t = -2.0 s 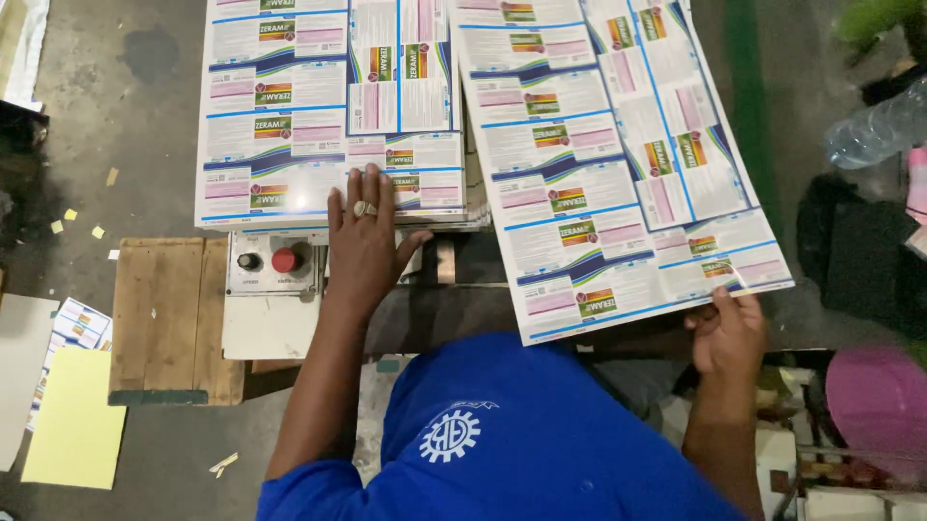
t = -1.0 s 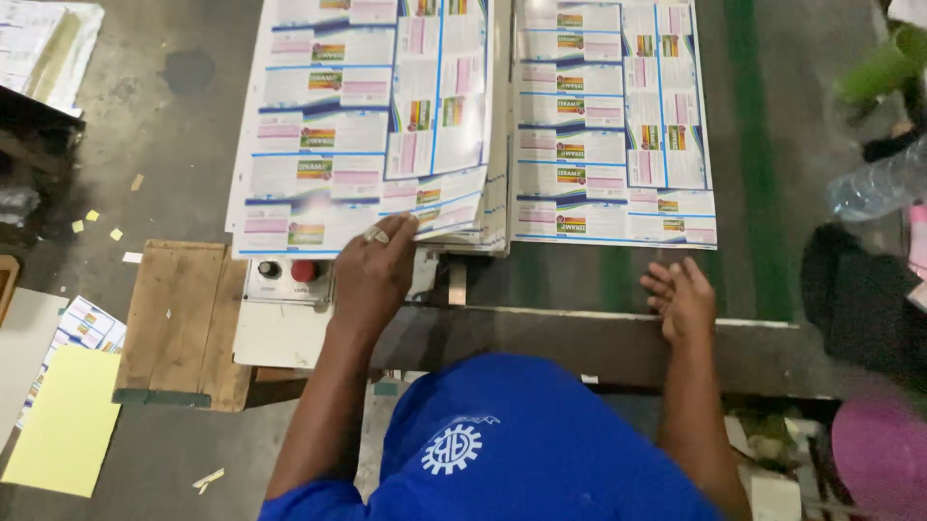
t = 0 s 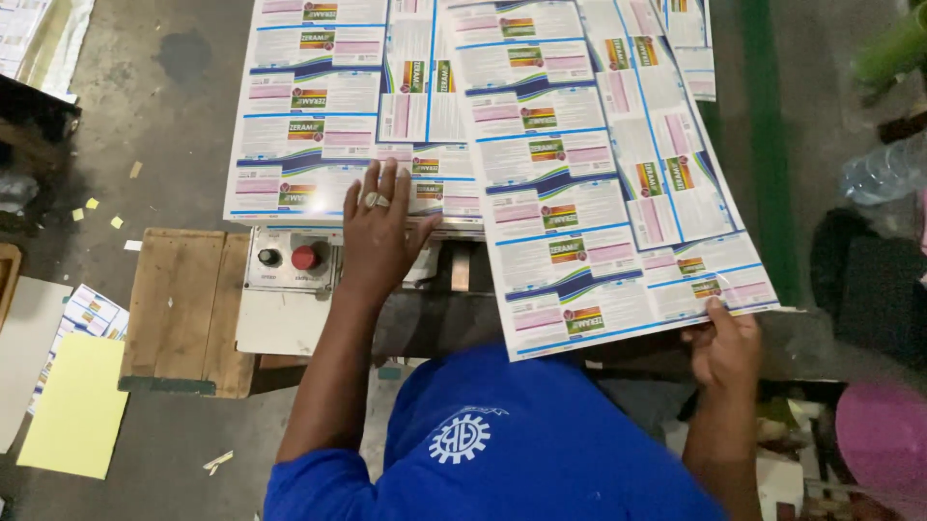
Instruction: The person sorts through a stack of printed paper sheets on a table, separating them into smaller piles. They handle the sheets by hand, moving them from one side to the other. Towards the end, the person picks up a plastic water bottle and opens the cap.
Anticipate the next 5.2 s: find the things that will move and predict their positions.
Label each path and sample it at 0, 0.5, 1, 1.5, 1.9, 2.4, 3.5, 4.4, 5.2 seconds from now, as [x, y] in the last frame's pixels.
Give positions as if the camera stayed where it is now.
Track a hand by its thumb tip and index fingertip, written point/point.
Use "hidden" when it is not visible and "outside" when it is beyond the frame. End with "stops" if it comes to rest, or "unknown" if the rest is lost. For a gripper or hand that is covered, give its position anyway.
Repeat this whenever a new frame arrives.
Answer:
printed label sheet: [601, 166] [635, 186] [628, 115] [640, 68] [640, 68] [640, 68] hidden hidden hidden
printed label sheet: [355, 94] [377, 110] [381, 107] [454, 145] [537, 154] [652, 187] [631, 66] hidden hidden
printed label sheet: hidden hidden hidden [278, 124] [278, 124] [278, 124] [402, 101] [634, 162] [623, 104]
left hand: [433, 217]/[406, 173] [412, 222]/[414, 202] [410, 226]/[416, 206] [558, 286]/[554, 253] [515, 266]/[504, 225] [419, 235]/[413, 200] [442, 238]/[445, 219] [437, 216]/[413, 179] [411, 217]/[413, 200]
right hand: [714, 299]/[711, 284] [714, 313]/[710, 307] [696, 232]/[691, 227] [579, 286]/[565, 265] [663, 272]/[658, 260] [731, 323]/[733, 312] [644, 242]/[643, 230] [719, 298]/[723, 287] [686, 216]/[680, 210]

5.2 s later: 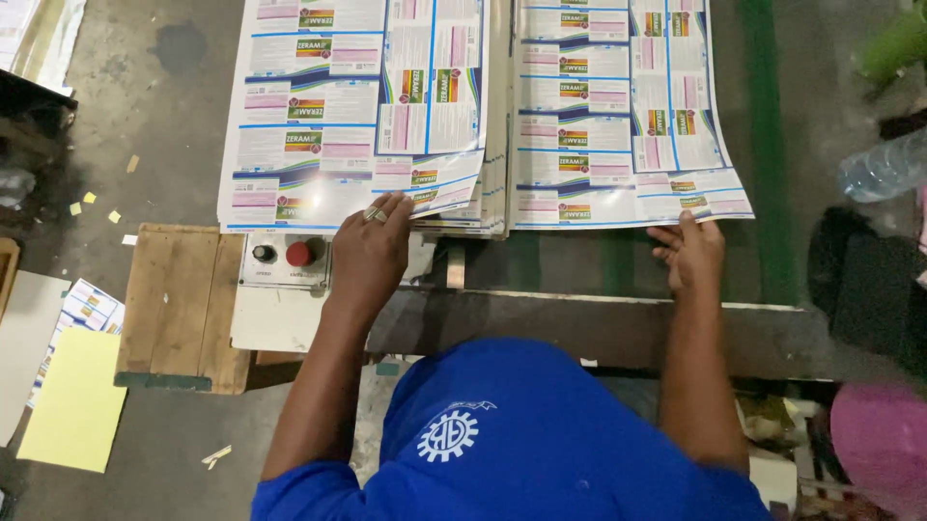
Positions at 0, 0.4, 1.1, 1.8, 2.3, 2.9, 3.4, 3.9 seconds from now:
printed label sheet: [620, 101] [626, 65] hidden hidden hidden hidden hidden hidden
printed label sheet: [355, 94] [409, 126] [592, 159] [628, 156] [634, 75] [574, 23] [574, 23] hidden
printed label sheet: hidden [253, 108] [253, 108] [368, 108] [367, 92] [461, 140] [617, 166] [631, 166]
printed label sheet: hidden hidden hidden hidden hidden [269, 106] [269, 106] [365, 103]
left hand: [405, 218]/[407, 201] [499, 262]/[501, 240] [431, 223]/[420, 193] [416, 231]/[417, 211] [407, 228]/[412, 212] [559, 294]/[553, 257] [443, 241]/[406, 184] [412, 226]/[414, 206]
right hand: [686, 213]/[681, 207] [606, 262]/[603, 243] [701, 282]/[700, 272] [696, 273]/[696, 268] [700, 208]/[705, 197] [591, 252]/[580, 234] [717, 298]/[720, 288] [705, 294]/[706, 282]

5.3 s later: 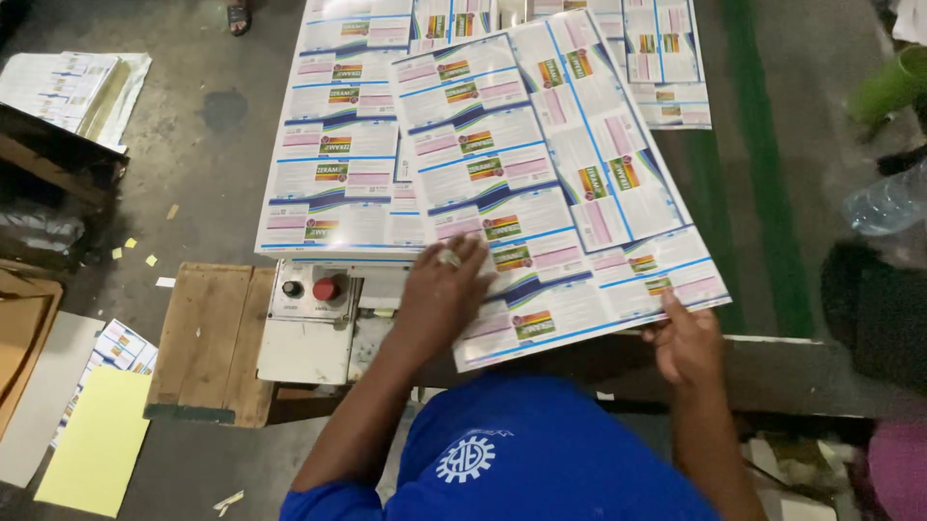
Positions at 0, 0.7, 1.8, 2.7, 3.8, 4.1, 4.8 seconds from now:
printed label sheet: [543, 188] [637, 193] [610, 133] hidden hidden hidden hidden
printed label sheet: [348, 130] [396, 139] [480, 192] [634, 207] [607, 62] [607, 62] hidden
printed label sheet: hidden hidden [323, 172] [389, 153] [468, 190] [563, 202] [622, 194]
printed label sheet: hidden hidden hidden hidden [287, 147] [287, 147] [385, 146]
left hand: [490, 279]/[482, 246] [429, 253]/[430, 237] [565, 313]/[561, 281] [418, 257]/[421, 236] [555, 335]/[556, 300] [466, 282]/[461, 251] [414, 261]/[411, 237]
right hand: [668, 293]/[665, 282] [714, 301]/[715, 296] [635, 274]/[627, 255] [716, 325]/[716, 315] [581, 301]/[569, 287] [683, 310]/[681, 299] [695, 305]/[691, 298]

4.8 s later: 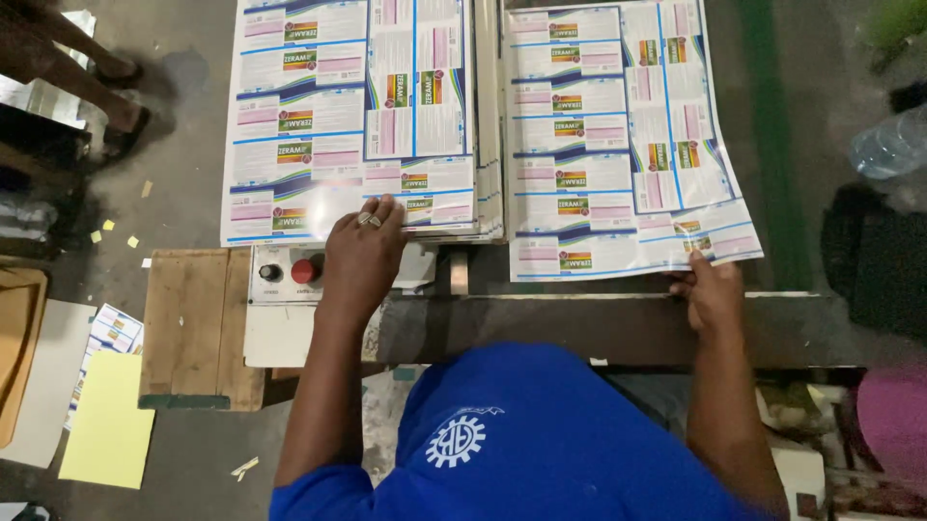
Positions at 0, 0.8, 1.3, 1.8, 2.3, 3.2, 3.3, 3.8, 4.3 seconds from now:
printed label sheet: [620, 142] outside outside outside hidden hidden hidden hidden hidden
printed label sheet: [352, 104] [369, 137] [568, 169] [622, 166] [578, 64] [578, 64] [578, 64] hidden hidden
printed label sheet: hidden [343, 98] [343, 98] [343, 98] [344, 89] [565, 146] [601, 149] [638, 188] [617, 116]
printed label sheet: hidden hidden hidden hidden hidden [264, 149] [264, 149] [340, 135] [340, 112]
left hand: [401, 230]/[396, 205] [555, 277]/[551, 248] [430, 231]/[410, 196] [396, 237]/[385, 204] [371, 217]/[373, 199] [451, 233]/[436, 204] [427, 222]/[399, 187] [393, 230]/[393, 210] [379, 225]/[384, 206]
right hand: [693, 253]/[689, 247] [575, 273]/[567, 262] [701, 275]/[699, 266] [718, 294]/[716, 287] [696, 249]/[704, 238] [686, 270]/[687, 256] [712, 284]/[714, 273] [724, 324]/[723, 314] [685, 236]/[681, 231]

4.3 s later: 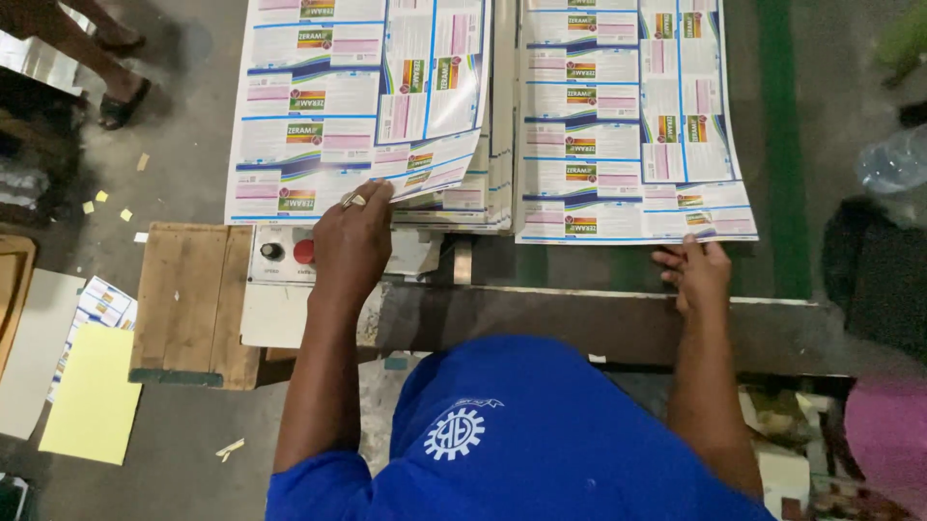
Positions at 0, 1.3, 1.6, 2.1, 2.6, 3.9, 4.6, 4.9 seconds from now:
printed label sheet: [630, 109] [636, 8] [636, 8] hidden hidden hidden hidden hidden
printed label sheet: [359, 87] [661, 167] [646, 184] [641, 101] [600, 12] [600, 12] hidden hidden
printed label sheet: hidden [365, 84] [371, 92] [363, 82] [419, 125] [628, 167] [568, 12] [568, 12]
printed label sheet: hidden hidden hidden hidden [254, 85] [357, 83] [345, 65] [438, 126]
left hand: [385, 207]/[390, 188] [432, 225]/[418, 185] [416, 209]/[420, 193] [411, 207]/[414, 190] [545, 265]/[546, 238] [416, 203]/[410, 205] [410, 193]/[411, 179] [556, 277]/[560, 245]
right hand: [689, 235]/[685, 229] [733, 310]/[735, 301] [711, 320]/[707, 311] [700, 215]/[694, 212] [585, 269]/[578, 245] [723, 294]/[720, 284] [664, 243]/[667, 227] [588, 261]/[577, 238]

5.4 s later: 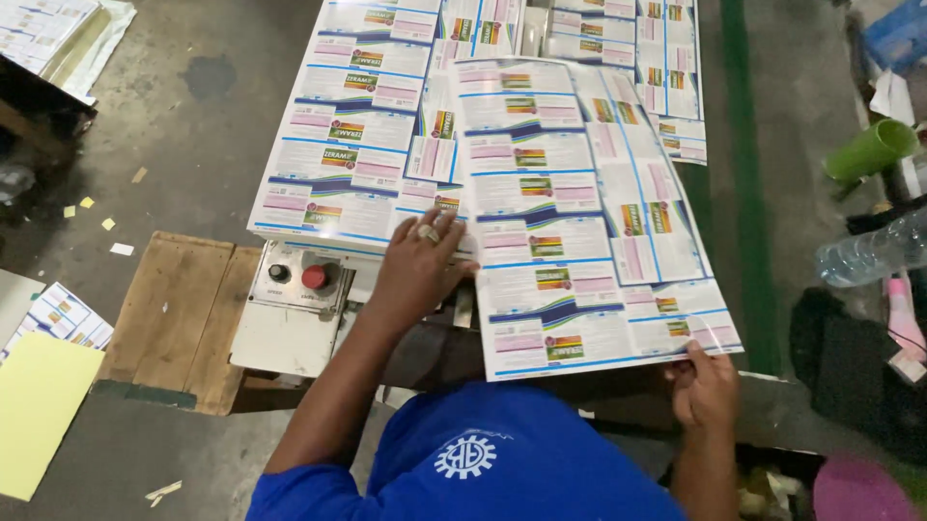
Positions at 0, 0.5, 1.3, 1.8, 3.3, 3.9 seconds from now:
printed label sheet: [587, 217] [627, 239] [622, 116] [598, 50] stops
left hand: [472, 266]/[459, 225] [255, 228]/[233, 225] [264, 259]/[263, 255] [263, 267]/[269, 268] [275, 259]/[280, 258] [278, 257]/[281, 255]
right hand: [691, 343]/[689, 330] [711, 371]/[714, 359] [692, 240]/[685, 235] [621, 325]/[631, 307] [624, 315]/[629, 310] [621, 316]/[627, 309]

